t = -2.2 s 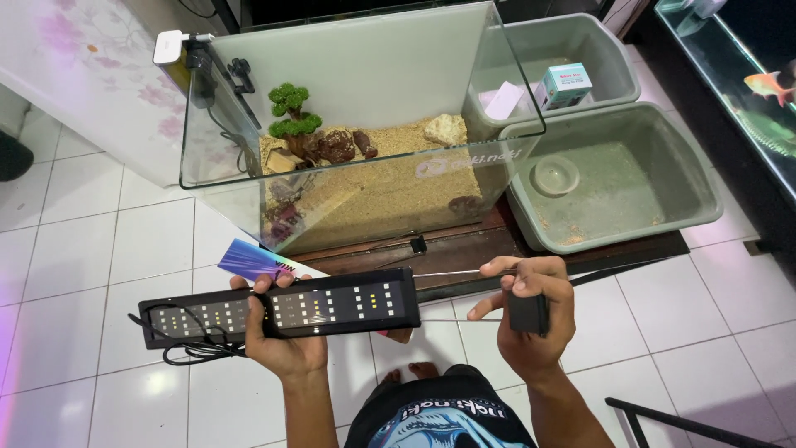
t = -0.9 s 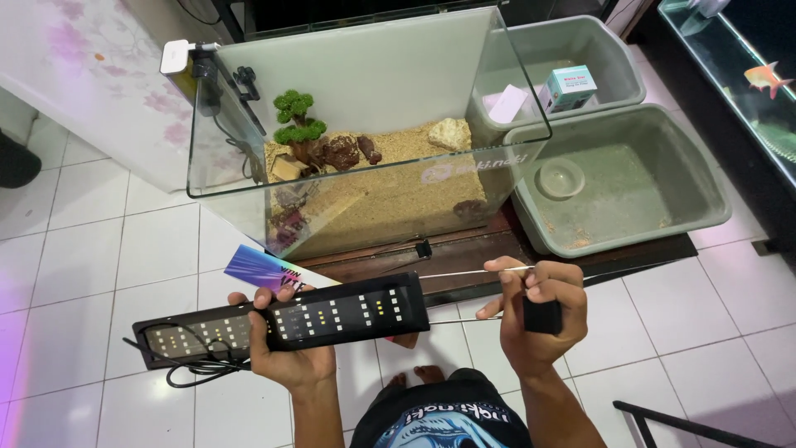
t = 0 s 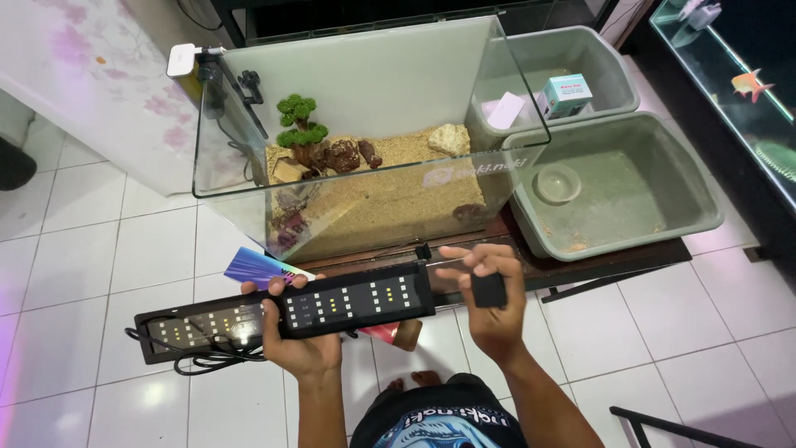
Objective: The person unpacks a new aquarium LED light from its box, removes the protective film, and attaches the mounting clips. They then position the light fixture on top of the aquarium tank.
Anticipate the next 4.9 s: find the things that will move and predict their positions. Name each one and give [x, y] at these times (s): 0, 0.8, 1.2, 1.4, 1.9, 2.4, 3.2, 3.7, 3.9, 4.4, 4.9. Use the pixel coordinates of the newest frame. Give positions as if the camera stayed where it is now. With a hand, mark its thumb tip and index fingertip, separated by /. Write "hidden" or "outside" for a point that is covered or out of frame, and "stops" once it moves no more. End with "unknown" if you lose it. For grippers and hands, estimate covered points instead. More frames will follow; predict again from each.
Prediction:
black LED light bar: [286, 315] [269, 327] [262, 323] [269, 321] [287, 320] [276, 333] [282, 417] [328, 365] [315, 337] [297, 323] [313, 341]
wire mounting bracket with black clip: [480, 286] [440, 274] [422, 285] [422, 285] [428, 317] outside hidden hidden hidden hidden hidden
wire mounting bracket with black clip: [423, 253] [423, 253] [423, 253] [419, 254] [412, 257] [428, 269] [444, 294] [564, 324] [562, 310] [528, 266] [532, 257]
left hand: [270, 300]/[251, 291] [267, 307]/[250, 299] [255, 304]/[255, 292] [261, 303]/[255, 289] [256, 304]/[262, 286] [222, 321]/[274, 289] [278, 352]/[335, 359] [339, 328]/[372, 340] [319, 305]/[349, 349] [297, 292]/[323, 344] [318, 309]/[321, 373]
right hand: [465, 277]/[475, 274] [432, 270]/[437, 246] [423, 293]/[416, 245] [476, 316]/[416, 237] [415, 271]/[409, 263] [439, 265]/[431, 269] [450, 287]/[435, 251] [537, 341]/[531, 294] [538, 334]/[531, 281] [507, 295]/[497, 243] [518, 294]/[500, 233]

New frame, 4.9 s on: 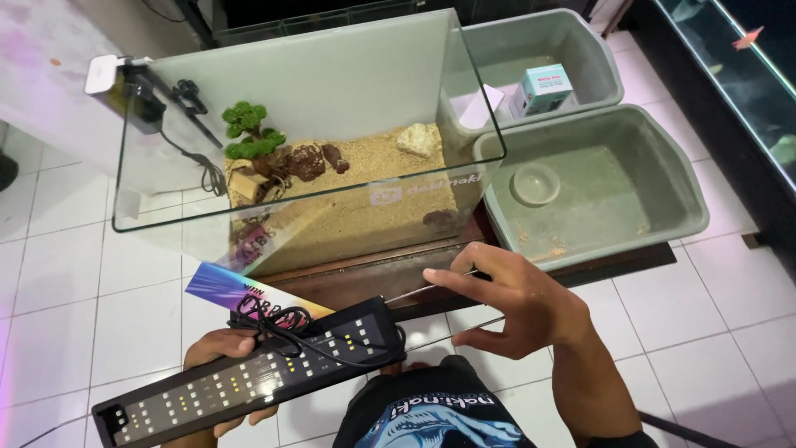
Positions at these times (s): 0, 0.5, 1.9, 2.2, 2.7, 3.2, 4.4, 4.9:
black LED light bar: [252, 377] [253, 378] [217, 377] [211, 375] [211, 373] [206, 372] [215, 370] [226, 363]
wire mounting bracket with black clip: [460, 304] [450, 301] [421, 282] [406, 289] [406, 300] hidden [403, 268] [409, 262]
left hand: [257, 342]/[262, 409] [266, 341]/[292, 398] [222, 338]/[266, 377] [214, 338]/[262, 358] [216, 334]/[264, 355] [215, 332]/[263, 357] [233, 329]/[270, 359] [245, 322]/[284, 351]
right hand: [450, 339]/[429, 273] [428, 343]/[402, 284] [405, 310]/[390, 298] [400, 326]/[371, 315] [414, 360]/[388, 286] [398, 304]/[387, 239] [419, 281]/[388, 245] [431, 275]/[397, 241]

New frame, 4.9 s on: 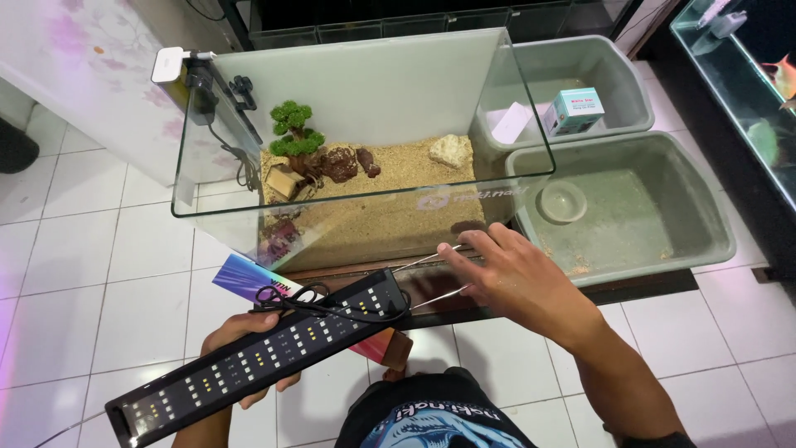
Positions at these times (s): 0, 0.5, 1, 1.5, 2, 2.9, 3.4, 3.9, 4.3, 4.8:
black LED light bar: [259, 357] [265, 356] [270, 352] [283, 344] [290, 341] [290, 388] [303, 408] [317, 374] [369, 369] [394, 301]
wire mounting bracket with black clip: hidden [62, 431] [55, 447] outside outside outside outside outside outside outside
wire mounting bracket with black clip: [451, 270] [456, 267] [446, 274] [471, 243] [474, 245] [474, 267] [468, 303] [462, 235] [421, 184] [254, 128]
left hand: [280, 318]/[314, 350] [291, 313]/[325, 344] [295, 309]/[328, 339] [307, 294]/[330, 353] [314, 290]/[337, 344] [321, 322]/[356, 368] [334, 347]/[364, 399] [344, 294]/[372, 356] [358, 305]/[403, 296] [362, 299]/[348, 260]
right hand: [471, 285]/[443, 248] [468, 287]/[438, 245] [460, 297]/[425, 275] [466, 242]/[455, 200] [499, 224]/[483, 203] [485, 241]/[461, 237] [471, 287]/[450, 279] [396, 332]/[398, 291] [388, 432]/[394, 354] [431, 388]/[415, 324]

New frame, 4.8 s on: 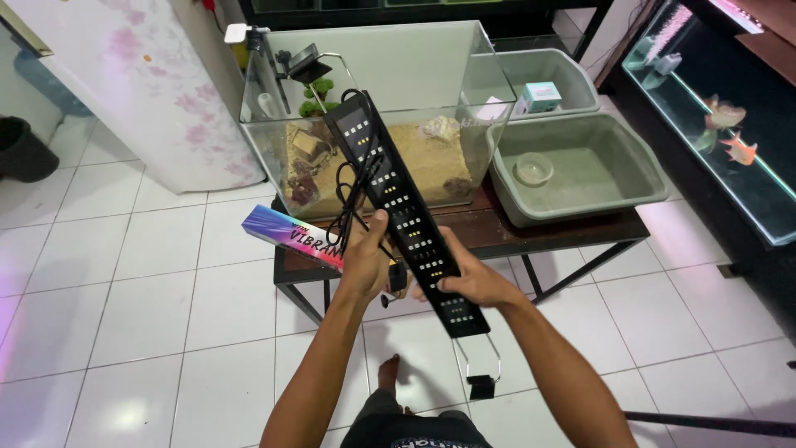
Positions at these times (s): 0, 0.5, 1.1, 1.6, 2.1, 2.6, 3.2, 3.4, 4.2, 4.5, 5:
black LED light bar: [407, 214] [395, 129] [386, 113] [386, 123] [400, 119] [384, 78] [380, 38] [376, 39] [370, 46] [364, 49] [370, 55]
wire mounting bracket with black clip: [480, 378] [510, 263] [547, 124] [543, 103] [539, 82] [535, 61] [507, 33] [495, 29] [485, 26] [488, 31] [494, 40]
wire mounting bracket with black clip: [311, 67] [225, 102] [207, 121] [196, 132] [228, 146] [217, 98] [243, 56] [245, 56] [260, 61] [254, 64] [253, 63]
left hand: [382, 210]/[370, 186] [298, 223]/[311, 216] [203, 183]/[211, 170] [171, 134]/[199, 109] [219, 130]/[239, 124] [207, 100]/[222, 85] [248, 82]/[238, 50] [250, 86]/[242, 53] [284, 77]/[274, 31] [279, 77]/[272, 40] [282, 78]/[268, 38]
right hand: [437, 288]/[423, 231] [475, 170]/[435, 129] [468, 131]/[420, 101] [462, 136]/[411, 107] [466, 123]/[412, 101] [445, 82]/[395, 62] [423, 42]/[381, 29] [416, 40]/[376, 30] [410, 44]/[372, 27] [450, 54]/[413, 13] [483, 62]/[480, 25]

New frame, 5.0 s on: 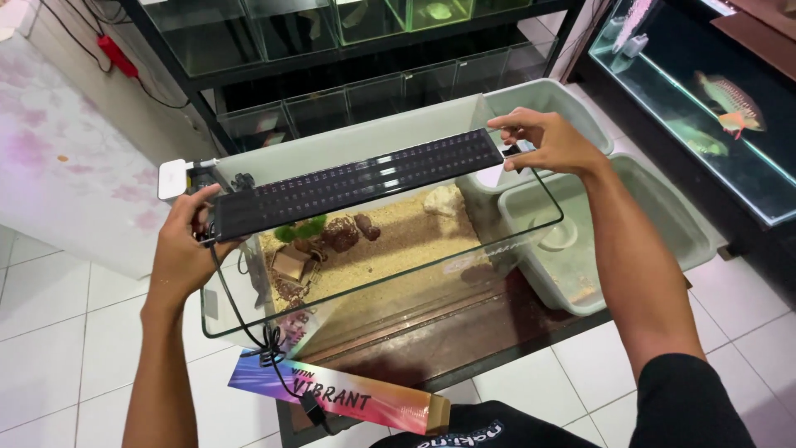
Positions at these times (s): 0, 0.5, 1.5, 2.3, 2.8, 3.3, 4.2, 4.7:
black LED light bar: [358, 184] [359, 179] [366, 175] [369, 178] [372, 177] [374, 174] [376, 178] [379, 181]
left hand: [246, 235]/[217, 187] [233, 236]/[214, 202] [234, 234]/[224, 193] [237, 230]/[230, 187] [209, 225]/[221, 185] [241, 230]/[230, 190] [248, 230]/[231, 189] [251, 237]/[234, 193]
right hand: [503, 169]/[491, 123] [501, 155]/[486, 119] [499, 153]/[485, 111] [501, 156]/[490, 123] [501, 153]/[488, 119] [501, 150]/[490, 116] [498, 159]/[488, 119] [502, 163]/[493, 122]

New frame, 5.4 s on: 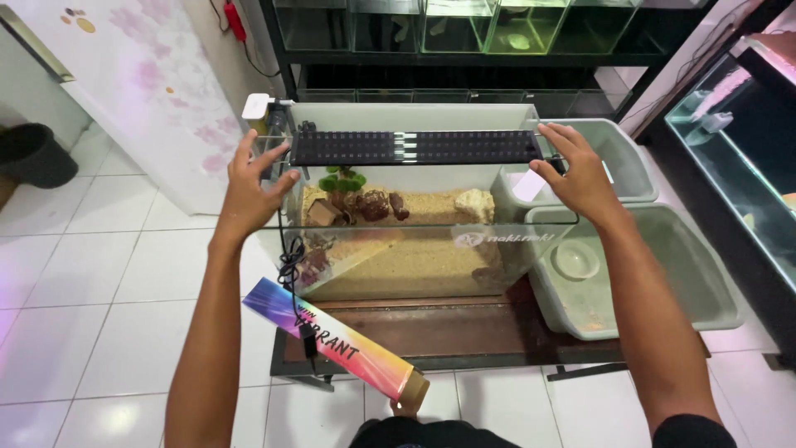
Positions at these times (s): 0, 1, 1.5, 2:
colorful VIBRANT box: [336, 342] [344, 335] [373, 332] [443, 330]
left hand: [299, 175]/[287, 146] [330, 359]/[325, 335] [338, 359]/[333, 342] [361, 301]/[336, 296]
right hand: [532, 165]/[538, 126] [366, 377]/[352, 335] [421, 378]/[407, 331] [545, 407]/[564, 352]

